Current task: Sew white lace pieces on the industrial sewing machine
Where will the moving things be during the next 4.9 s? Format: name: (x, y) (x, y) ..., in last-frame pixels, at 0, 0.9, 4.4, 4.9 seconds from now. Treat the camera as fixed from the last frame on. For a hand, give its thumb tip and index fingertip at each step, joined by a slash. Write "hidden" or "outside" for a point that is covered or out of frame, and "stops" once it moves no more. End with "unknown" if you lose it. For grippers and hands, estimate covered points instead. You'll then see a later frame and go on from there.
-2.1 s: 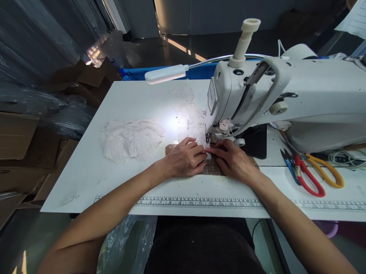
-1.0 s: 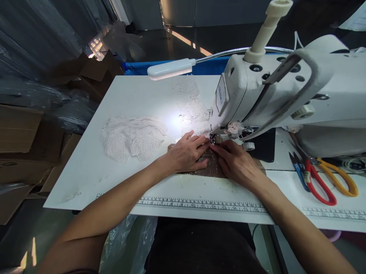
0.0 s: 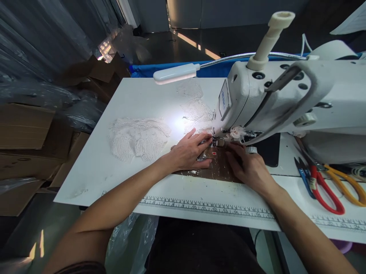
white lace piece: (203, 129) (196, 141) (199, 130) (199, 131)
left hand: (212, 162)/(214, 143) (198, 128)/(190, 127) (191, 131)/(194, 123) (192, 126)/(193, 122)
right hand: (229, 155)/(225, 148) (236, 148)/(229, 146) unknown

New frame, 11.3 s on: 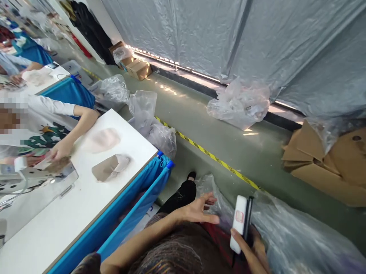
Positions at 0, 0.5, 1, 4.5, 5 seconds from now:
sheer mesh fabric piece: hidden hidden hidden (33, 57) (43, 55)
black phone with white power bank: (241, 225) (214, 104) (173, 67) (54, 63) (81, 55)
left hand: (217, 223)/(214, 192) (220, 103)/(220, 106) (174, 63)/(173, 66) (47, 59)/(51, 69) unknown

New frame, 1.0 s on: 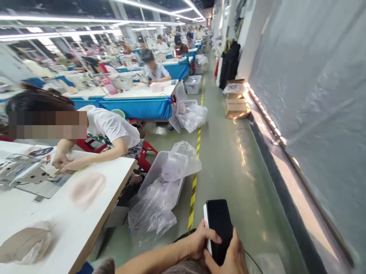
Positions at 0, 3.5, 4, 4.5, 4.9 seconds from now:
sheer mesh fabric piece: hidden (165, 74) (164, 79) (175, 91) (191, 108)
black phone with white power bank: (218, 228) (162, 88) (178, 93) (200, 99) (224, 115)
left hand: (218, 242)/(221, 225) (158, 85)/(157, 90) unknown
right hand: (210, 245)/(235, 225) (164, 73)/(164, 74) (165, 78)/(166, 79) unknown

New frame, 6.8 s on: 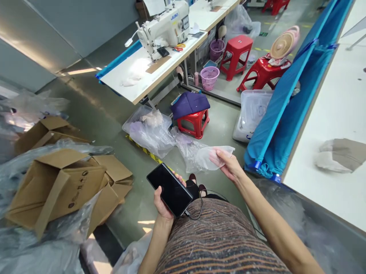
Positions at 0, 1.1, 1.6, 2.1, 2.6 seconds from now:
sheer mesh fabric piece: (213, 158) (256, 73) (245, 27) (211, 10) (166, 38)
black phone with white power bank: (170, 190) (217, 64) (222, 42) (208, 28) (194, 28)
left hand: (160, 187)/(171, 174) (213, 62)/(218, 61) (215, 40)/(222, 38) (204, 26)/(208, 25) (190, 28)/(191, 28)
right hand: (217, 152)/(215, 149) (257, 70)/(258, 71) (243, 24)/(241, 27) (210, 10)/(207, 11) (170, 39)/(168, 43)

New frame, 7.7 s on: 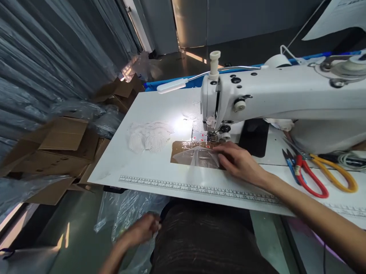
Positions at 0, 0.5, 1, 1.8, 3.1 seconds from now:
sheer mesh fabric piece: (197, 158) (197, 153) (192, 153) (194, 150) (193, 153)
white cloth: (280, 124) (280, 124) (280, 124) (280, 124) (252, 147)
right hand: (218, 160)/(210, 153) (206, 148)/(208, 149) (203, 143)/(203, 144) (200, 144)/(201, 148) (247, 134)/(242, 142)

